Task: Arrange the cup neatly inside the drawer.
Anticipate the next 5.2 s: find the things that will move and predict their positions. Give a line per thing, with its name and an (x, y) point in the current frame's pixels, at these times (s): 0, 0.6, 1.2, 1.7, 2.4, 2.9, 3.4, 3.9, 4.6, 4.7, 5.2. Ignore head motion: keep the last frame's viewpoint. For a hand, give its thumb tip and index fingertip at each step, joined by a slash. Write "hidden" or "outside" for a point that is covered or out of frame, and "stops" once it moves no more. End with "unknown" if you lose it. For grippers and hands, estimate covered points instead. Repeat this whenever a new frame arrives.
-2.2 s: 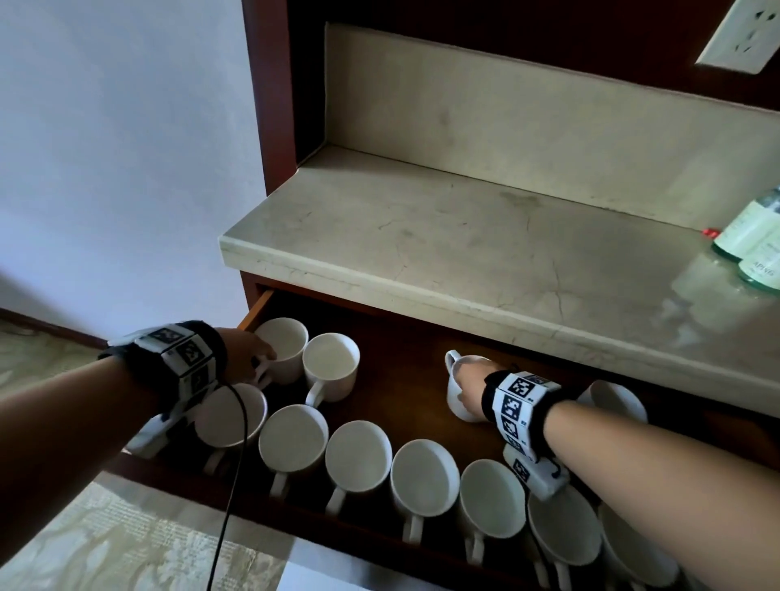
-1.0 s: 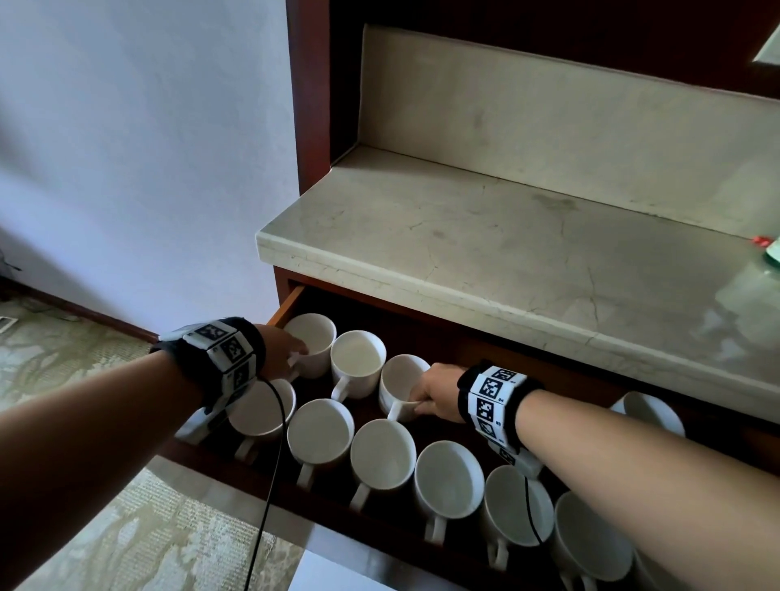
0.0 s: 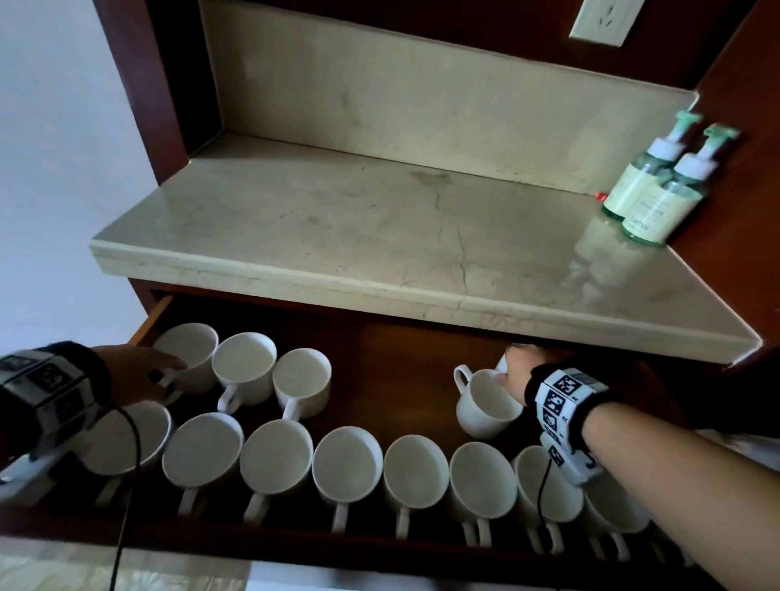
white ceramic mug: (487, 403) (464, 396) (422, 370) (390, 363) (360, 388) stops
white ceramic mug: (506, 363) (506, 363) (506, 363) (506, 363) (506, 363) (506, 363) (511, 370) (514, 375) (468, 391) (467, 391) (446, 371)
left hand: (165, 389)/(179, 363) (172, 386)/(188, 354) (176, 387)/(190, 356) (179, 387)/(190, 357) (181, 387)/(191, 356) (181, 388)/(192, 358) (184, 384)/(193, 351) (181, 393)/(189, 362) (182, 385)/(193, 351) stops
right hand: (497, 373)/(511, 367) (452, 389)/(459, 388) (434, 353)/(435, 358) (390, 380)/(396, 385) (368, 411)/(377, 411) (361, 412)/(378, 412) (405, 389)/(412, 375) (523, 390)/(523, 372) (448, 393)/(484, 395) (446, 387)/(471, 386) (457, 382)/(450, 372)

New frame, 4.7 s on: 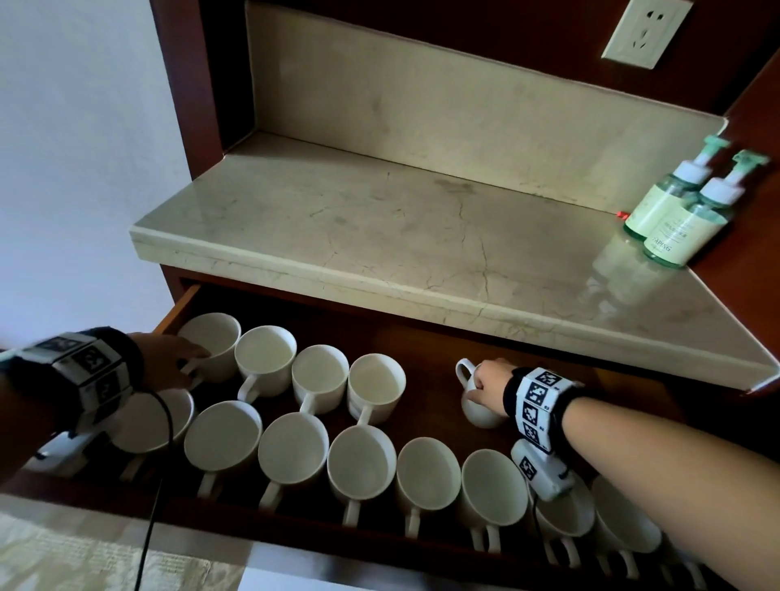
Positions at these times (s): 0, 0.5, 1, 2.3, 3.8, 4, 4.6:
white ceramic mug: (484, 397) (463, 376) (437, 380) (428, 399) (429, 397) (428, 398) (435, 395)
left hand: (206, 373)/(217, 340) (204, 375)/(215, 344) (201, 380)/(210, 347) (263, 360)/(273, 337) (349, 384)/(368, 362) (281, 355)/(300, 326) (272, 390)/(295, 326)
right hand: (460, 393)/(486, 393) (471, 388)/(464, 379) (441, 396)/(458, 405) (452, 411)/(430, 398) (431, 422)/(428, 411) (444, 404)/(440, 395) (304, 400)/(314, 347)

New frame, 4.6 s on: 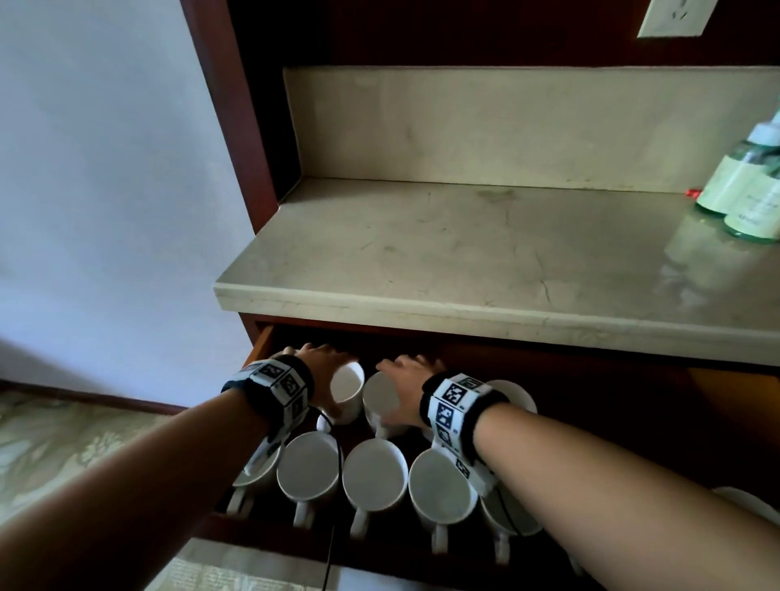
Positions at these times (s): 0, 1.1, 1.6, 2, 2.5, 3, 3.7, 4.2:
left hand: (347, 419)/(359, 354) (298, 414)/(317, 354) (338, 395)/(347, 349) (463, 426)/(472, 370) (528, 435)/(536, 383) (586, 479)/(589, 465) (752, 504)/(726, 476) (748, 497)/(729, 467)
right hand: (377, 426)/(379, 373) (423, 439)/(421, 376) (458, 423)/(461, 357) (494, 449)/(500, 389) (593, 439)/(594, 386) (675, 505)/(675, 483) outside outside

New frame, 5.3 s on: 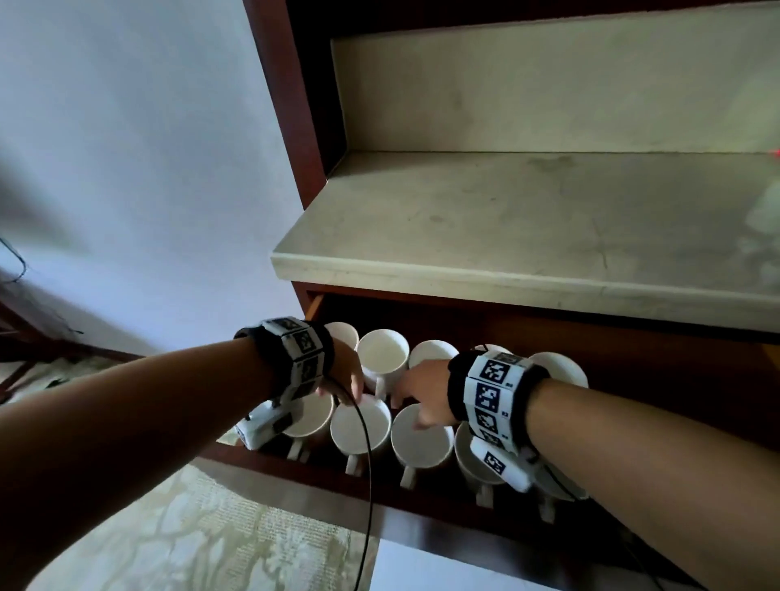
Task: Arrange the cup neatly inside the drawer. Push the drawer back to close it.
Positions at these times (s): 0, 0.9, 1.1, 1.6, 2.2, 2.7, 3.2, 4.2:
dark wooden drawer: (518, 445) (518, 445) (518, 445) (518, 445) (529, 442) (523, 416) (518, 386) (509, 359)
left hand: (346, 393)/(348, 396) (367, 344)/(381, 322) (386, 328)/(397, 268) (509, 389)/(439, 265) (439, 547)/(420, 490) (427, 464)/(410, 443) (428, 393)/(398, 305) (448, 308)/(412, 264)
right hand: (414, 416)/(392, 400) (417, 360)/(409, 333) (437, 358)/(427, 307) (578, 400)/(667, 261) (724, 590)/(712, 544) (712, 515)/(706, 481) (670, 425)/(714, 350) (627, 342)/(678, 275)

